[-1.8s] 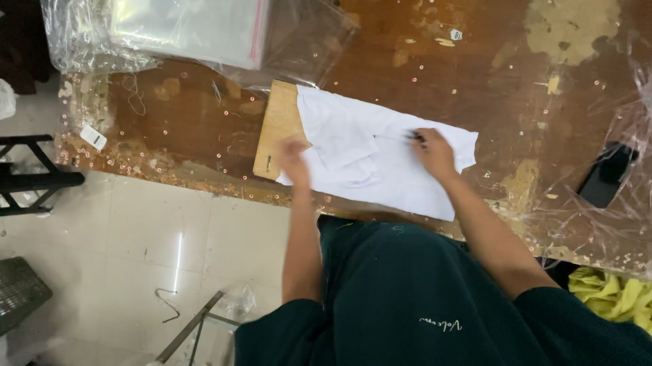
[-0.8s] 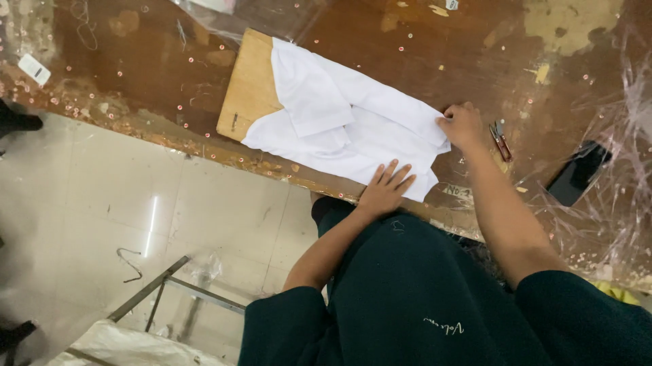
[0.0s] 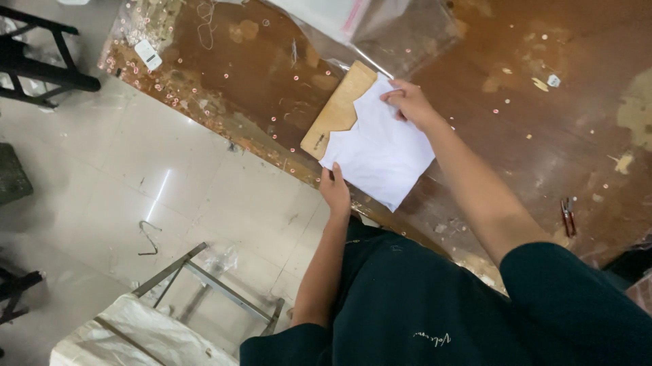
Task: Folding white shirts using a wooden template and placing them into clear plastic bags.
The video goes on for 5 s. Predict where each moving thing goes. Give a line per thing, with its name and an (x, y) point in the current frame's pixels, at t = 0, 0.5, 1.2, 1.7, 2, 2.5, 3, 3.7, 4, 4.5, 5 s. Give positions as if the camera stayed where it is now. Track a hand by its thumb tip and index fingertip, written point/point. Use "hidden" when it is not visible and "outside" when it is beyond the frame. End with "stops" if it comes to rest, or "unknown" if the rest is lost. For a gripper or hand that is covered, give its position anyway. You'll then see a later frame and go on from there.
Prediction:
white collared shirt: (379, 145) (387, 144) (418, 144) (417, 146) (425, 150) (428, 151) (434, 151) (423, 151) (423, 161) (476, 161) (478, 160)
square wooden folding board: (340, 110) (348, 103) (421, 201) (420, 204) (423, 207) (430, 199) (502, 248) (568, 139) stops
left hand: (335, 163)/(336, 166) (332, 157)/(323, 158) (375, 198)/(372, 190) (384, 192)/(371, 187) (379, 187)/(365, 178) (430, 146)/(430, 122) (440, 152)/(439, 127) (400, 196)/(373, 192) (406, 200)/(387, 191) (459, 199)/(462, 171) (382, 82)/(380, 73)
right hand: (391, 98)/(391, 85) (407, 105)/(412, 96) (478, 172)/(473, 157) (465, 158)/(468, 158) (493, 178)/(497, 175) (439, 207)/(438, 211) (567, 282)/(564, 283) (481, 150)/(493, 139) (459, 168)/(466, 163) (470, 166)/(465, 163) (466, 162)/(477, 166)

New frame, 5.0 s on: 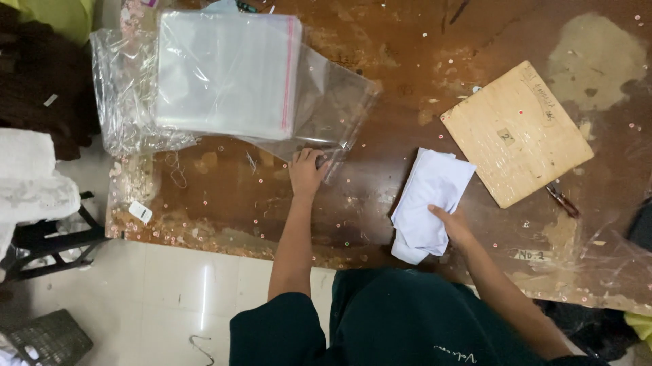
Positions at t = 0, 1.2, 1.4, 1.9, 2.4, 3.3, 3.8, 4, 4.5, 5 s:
white collared shirt: (430, 203) (511, 234) (513, 248) (473, 254) (474, 247) (416, 210) (404, 217) (400, 211) (401, 202) (401, 209)
clear plastic bag: (322, 117) (361, 220) (363, 219) (377, 208) (408, 217) (417, 222) (405, 221) (403, 215) stops
left hand: (326, 161)/(321, 155) (413, 251)/(409, 237) (431, 244)/(424, 222) (420, 219)/(430, 208) (460, 247)/(473, 234) (493, 284)/(502, 263) (468, 296)/(467, 262) (447, 284)/(459, 256) (469, 284)/(467, 249) (401, 253)/(379, 250)
right hand: (423, 206)/(439, 199) (506, 236)/(517, 242) (508, 251)/(518, 253) (481, 269)/(479, 262) (466, 256)/(471, 245) (421, 233)/(433, 204) (388, 265)/(376, 248) (394, 240)/(382, 225) (380, 186)/(396, 158) (428, 232)/(434, 200)

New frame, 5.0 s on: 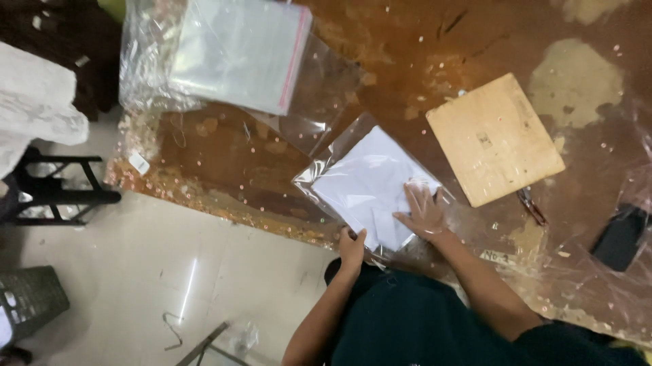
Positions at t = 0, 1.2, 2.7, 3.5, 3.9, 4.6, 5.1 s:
white collared shirt: (374, 186) (407, 138) (418, 143) (413, 155) (414, 168) (406, 191) hidden
clear plastic bag: (373, 189) (410, 150) (415, 159) (413, 157) (414, 169) (409, 191) hidden
left hand: (367, 226)/(349, 224) (372, 217)/(359, 201) (348, 193)/(348, 188) (352, 209)/(349, 207) (360, 204)/(355, 194) (418, 259)/(433, 251) (440, 253)/(451, 251)
right hand: (396, 212)/(406, 183) (428, 234)/(436, 212) (649, 334)/outside (437, 245)/(442, 222) (447, 221)/(450, 212) (436, 181)/(453, 173) (603, 95)/(629, 67)

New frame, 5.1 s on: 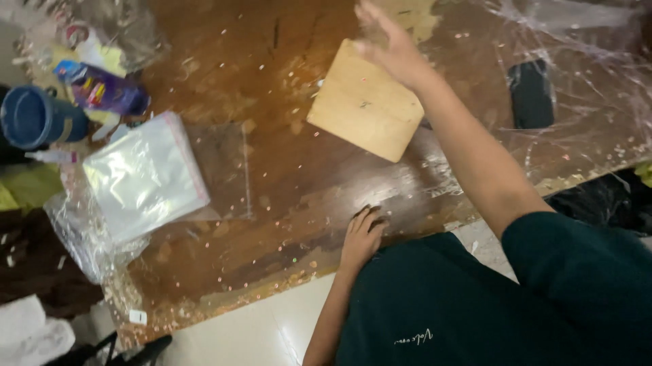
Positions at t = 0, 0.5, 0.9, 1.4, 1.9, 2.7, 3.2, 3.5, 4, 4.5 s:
black smartphone: (531, 95) (530, 87) (515, 90) (521, 102) stops
left hand: (380, 233)/(387, 226) (414, 216)/(420, 205) (421, 210)/(426, 198) (426, 210)/(428, 196) (426, 218)/(424, 204) (421, 242)/(425, 230) (412, 312)/(419, 307) outside outside outside
right hand: (365, 46)/(367, 10) (520, 98)/(556, 78) (508, 97)/(541, 77) (493, 135)/(511, 117) (516, 165)/(538, 150) (487, 233)/(484, 225) outside outside outside outside

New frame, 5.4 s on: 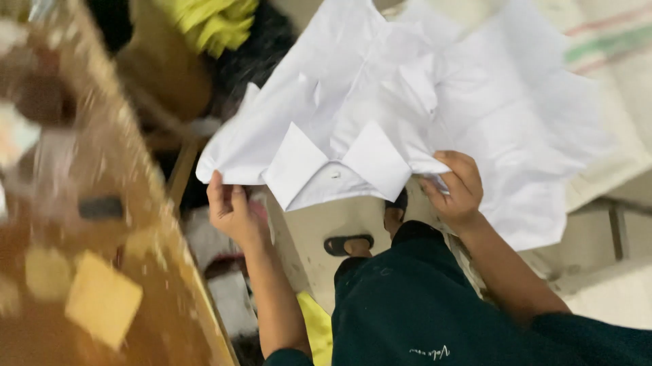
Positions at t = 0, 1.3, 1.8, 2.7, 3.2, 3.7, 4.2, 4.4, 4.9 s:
square wooden folding board: (103, 300) (103, 300) (103, 300) (103, 300) (103, 300) (103, 300) (103, 300) (90, 313) (30, 329)
white collared shirt: (331, 117) (187, 244) (169, 324) (194, 340) (180, 340) (169, 341) stops
left hand: (241, 185)/(217, 174) outside outside outside outside outside outside outside outside
right hand: (419, 178)/(433, 169) (80, 242)/(79, 244) outside (174, 349)/(162, 347) (147, 356)/(137, 348) (142, 356)/(137, 343) (62, 324)/(46, 312) (53, 343)/(35, 332) outside

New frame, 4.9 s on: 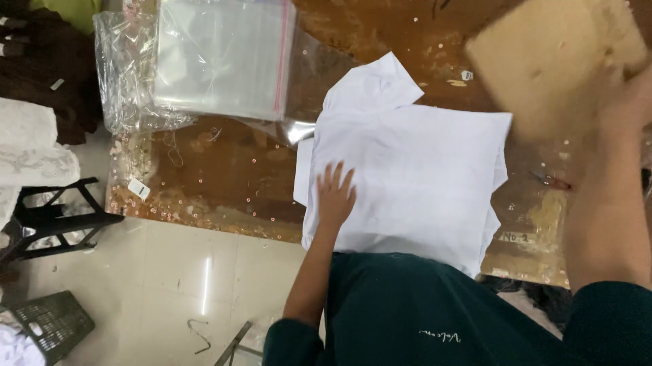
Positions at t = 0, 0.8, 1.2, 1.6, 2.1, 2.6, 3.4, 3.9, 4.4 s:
square wooden folding board: (558, 63) (341, 176) (344, 176) (336, 170) stops
white collared shirt: (402, 175) (402, 175) (402, 175) (402, 175) (407, 180) (415, 168) (411, 169) (406, 169) (403, 179)
left hand: (353, 188)/(351, 171) (287, 210)/(279, 201) (288, 207)/(278, 196) (275, 237)/(271, 231) (324, 256)/(321, 253) (318, 196)/(325, 183) (360, 221)/(362, 206) (359, 89)/(350, 74) (340, 124)/(339, 121)
right hand: (614, 57)/(625, 61) (350, 147)/(349, 137) (412, 239)/(418, 225) (478, 284)/(484, 288) (457, 269)/(450, 275) (468, 239)/(476, 230) (466, 240)/(477, 224) (466, 132)/(475, 116) (475, 159)/(478, 152)

